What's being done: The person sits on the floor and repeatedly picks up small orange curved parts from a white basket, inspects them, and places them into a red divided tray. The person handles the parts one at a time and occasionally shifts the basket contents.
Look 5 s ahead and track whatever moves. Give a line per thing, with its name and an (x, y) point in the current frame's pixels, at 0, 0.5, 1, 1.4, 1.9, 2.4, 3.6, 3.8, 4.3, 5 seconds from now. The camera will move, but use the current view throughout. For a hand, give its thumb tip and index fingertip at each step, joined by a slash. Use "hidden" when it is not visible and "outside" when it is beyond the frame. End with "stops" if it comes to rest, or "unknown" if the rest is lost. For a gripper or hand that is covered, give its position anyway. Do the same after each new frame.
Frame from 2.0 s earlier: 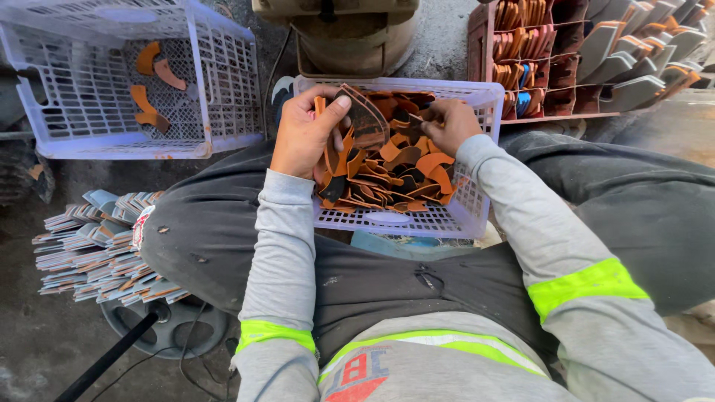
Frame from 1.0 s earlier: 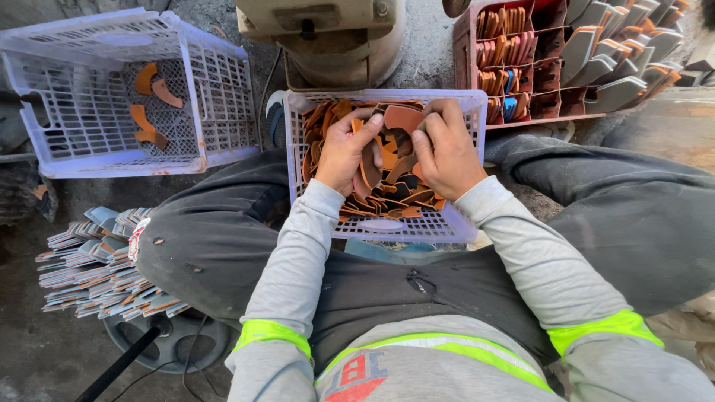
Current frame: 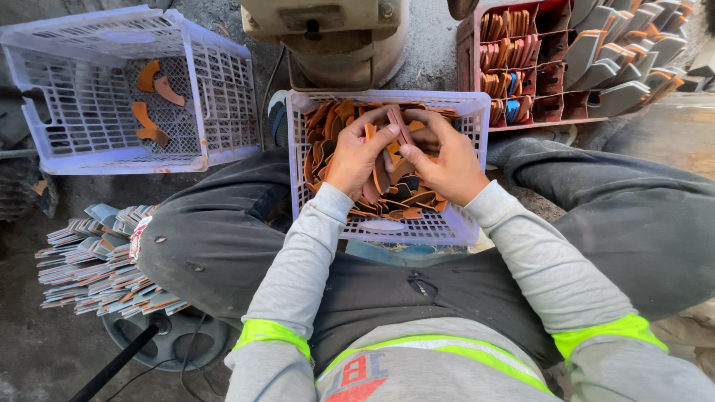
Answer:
bunch of orange curved parts: (375, 164) (368, 160) (396, 148) (391, 144) (402, 141) (403, 138) (405, 140) (379, 124) (349, 143) (274, 137)
dark mottled curved part: (402, 127) (456, 122) (514, 108) (553, 98) (594, 88) (571, 92) (564, 95) (524, 104) (385, 133) (309, 112)
pinkish curved part: (397, 126) (398, 144) (425, 126) (585, 49) (573, 87) (560, 89) hidden hidden hidden hidden
left hand: (395, 128)/(395, 111) (382, 122)/(389, 108) (417, 141)/(413, 126) (418, 133)/(411, 116) (427, 135)/(421, 123) (429, 134)/(421, 122) (427, 140)/(422, 127) (406, 118)/(401, 117) (378, 125)/(378, 123) (281, 95)/(283, 98)
right hand: (406, 149)/(410, 114) (441, 150)/(442, 103) (417, 148)/(424, 138) (590, 56)/(591, 42) (583, 71)/(592, 73) (558, 82)/(569, 80) (555, 84)/(563, 83) (580, 53)/(594, 56) (391, 128)/(391, 119) (392, 156)/(381, 145)

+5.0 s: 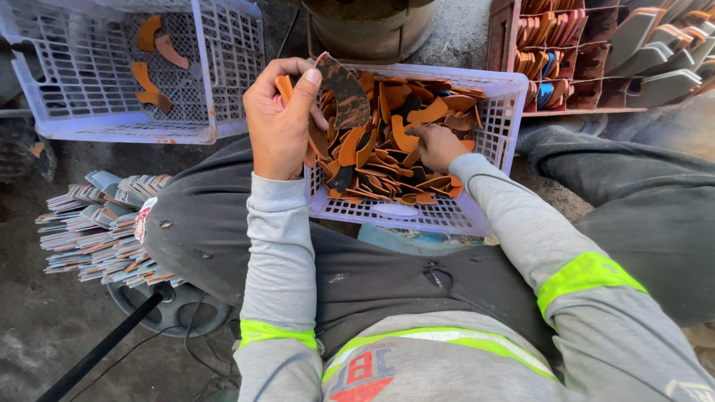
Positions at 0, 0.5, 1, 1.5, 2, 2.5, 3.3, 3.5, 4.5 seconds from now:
bunch of orange curved parts: (304, 121) (308, 107) (319, 103) (323, 114) (363, 140) (372, 140) (401, 150) (391, 141) (344, 128)
dark mottled curved part: (345, 94) (354, 98) (366, 99) (366, 110) (403, 135) (410, 128) (430, 119) (448, 103) hidden
pinkish curved part: hidden hidden hidden (422, 136) (460, 120) (456, 141) (426, 119) (414, 125) (363, 103)
left hand: (315, 72)/(316, 75) (329, 75)/(329, 76) (344, 78)/(343, 79) (349, 88)/(346, 89) (389, 105)/(389, 106) (392, 98)/(395, 99) (418, 100)/(422, 96) (410, 97)/(411, 91) (355, 77)/(355, 66)
right hand: (418, 141)/(407, 128) (424, 134)/(416, 121) (399, 132)/(393, 123) (438, 116)/(435, 118) (459, 93)/(454, 97) (471, 126)/(446, 108) (428, 156)/(437, 95) (449, 139)/(457, 82) (375, 185)/(372, 168)

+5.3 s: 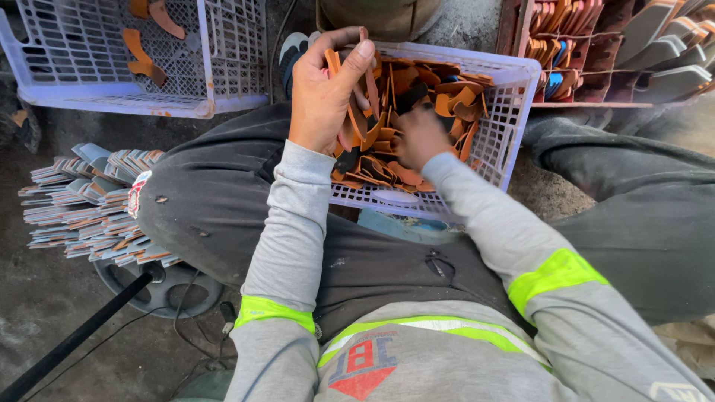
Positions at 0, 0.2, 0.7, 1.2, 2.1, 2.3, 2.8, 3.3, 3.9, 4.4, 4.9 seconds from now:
bunch of orange curved parts: (347, 103) (349, 103) (342, 99) (306, 97) (300, 101) (296, 98) (300, 84) (363, 127) (414, 134) (417, 139) (352, 102)
pinkish curved part: (370, 76) (371, 77) (367, 76) (329, 67) (322, 71) (314, 64) (320, 50) (387, 116) (437, 110) (443, 111) (374, 73)
orange curved part: hidden hidden hidden hidden hidden hidden hidden (461, 104) (453, 107) (448, 111) (381, 71)
left hand: (368, 48)/(366, 35) (369, 49)/(368, 37) (367, 51)/(365, 39) (310, 27)/(312, 11) (305, 36)/(311, 22) (299, 28)/(304, 15) (312, 23)/(314, 11) (394, 81)/(394, 73) (427, 70)/(436, 67) (437, 77)/(451, 71) (362, 35)/(372, 17)
right hand: (396, 146)/(392, 129) (348, 182)/(341, 176) (348, 180)/(345, 174) (399, 192)/(391, 183) (394, 119)/(397, 116) (374, 87)/(391, 96) (403, 101)/(410, 98) (486, 91)/(490, 78) (471, 150)/(484, 139) (446, 158)/(455, 128) (494, 83)/(493, 65)

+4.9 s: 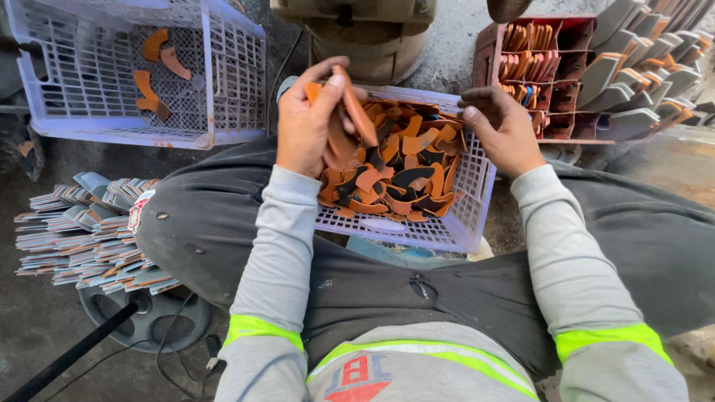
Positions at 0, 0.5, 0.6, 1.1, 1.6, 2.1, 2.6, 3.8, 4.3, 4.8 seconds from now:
bunch of orange curved parts: (333, 132) (322, 131) (323, 132) (367, 154) (388, 136) (385, 153) (382, 148) (249, 119) (280, 120) (308, 120)
pinkish curved part: (352, 108) (344, 113) (341, 116) (393, 147) (403, 148) (405, 156) (402, 133) (279, 96) (301, 97) (332, 102)
orange curved part: (357, 107) (347, 113) (344, 116) (395, 147) (405, 148) (407, 156) (404, 134) (285, 97) (305, 99) (335, 103)
orange curved part with dark back: hidden hidden hidden (444, 152) (454, 126) (432, 122) (449, 118) hidden hidden hidden
left hand: (341, 78)/(350, 64) (338, 87)/(343, 73) (340, 93)/(345, 77) (392, 126)/(396, 115) (412, 129)/(406, 113) (408, 129)/(409, 122) (409, 120)/(410, 107) (256, 65)/(277, 65) (291, 69)/(304, 53) (323, 75)/(335, 61)
right hand: (457, 118)/(456, 104) (367, 159)/(379, 153) (375, 157)/(382, 144) (458, 120)/(462, 122) (456, 132)/(449, 125) (439, 144)/(440, 107) (435, 146)/(456, 122) (391, 140)/(390, 119) (386, 197)/(368, 178) (384, 162)/(383, 128)

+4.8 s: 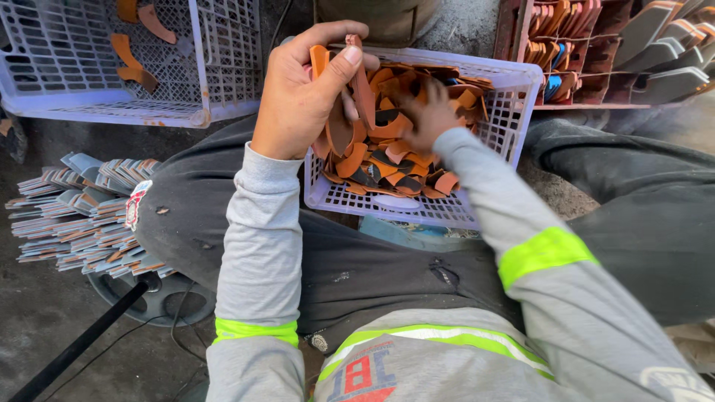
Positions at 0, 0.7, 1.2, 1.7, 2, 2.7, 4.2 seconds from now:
bunch of orange curved parts: (332, 109) (337, 114) (333, 114) (329, 114) (329, 108) (315, 97) (331, 98)
pinkish curved part: (361, 85) (364, 87) (360, 88) (356, 90) (357, 86) (342, 72) (358, 77)
orange curved part: (364, 87) (367, 90) (364, 90) (359, 92) (361, 88) (346, 75) (361, 79)
left hand: (352, 52)/(363, 31) (360, 54)/(370, 36) (358, 59)/(366, 38) (354, 60)/(363, 40) (354, 53)/(363, 33) (339, 39)/(347, 20) (358, 47)/(365, 30)
right hand: (404, 140)/(402, 101) (414, 117)/(413, 111) (417, 136)/(411, 125) (415, 148)/(422, 142) (400, 133)/(408, 99) (375, 144)/(365, 95) (454, 194)/(447, 188)

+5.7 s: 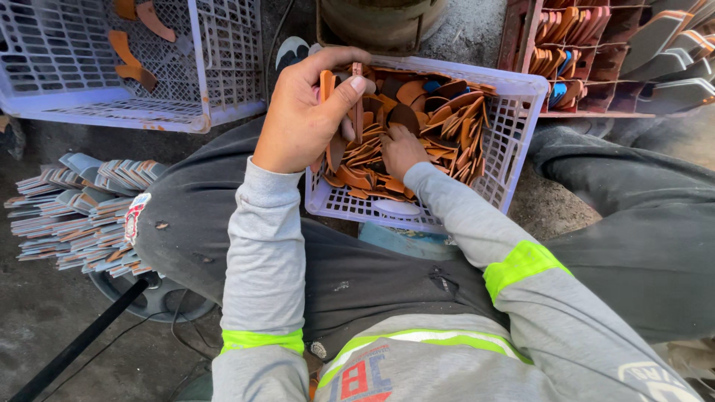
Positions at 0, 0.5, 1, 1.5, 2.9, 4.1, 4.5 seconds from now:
bunch of orange curved parts: (332, 128) (330, 129) (328, 137) (429, 167) (388, 144) (427, 160) (434, 167)
pinkish curved part: (357, 105) (356, 107) (354, 117) (455, 157) (416, 134) (460, 150) (471, 149)
orange curved part: (360, 107) (359, 110) (356, 119) (458, 158) (420, 135) (464, 150) (477, 147)
orange curved part: hidden hidden (420, 132) (474, 130) (431, 138) (469, 151) (482, 145)
orange curved part: hidden hidden hidden hidden (450, 125) (474, 151) (488, 145)
left hand: (363, 81)/(370, 61) (360, 81)/(366, 61) (356, 90)/(363, 71) (465, 133)/(469, 108) (422, 100)/(426, 95) (463, 115)/(473, 109) (461, 106)/(483, 108)
right hand: (382, 146)/(378, 131) (385, 162)/(378, 152) (443, 131)/(431, 127) (482, 121)/(457, 150) (467, 143)/(470, 136) (471, 188)/(475, 145) (483, 184)/(494, 153)

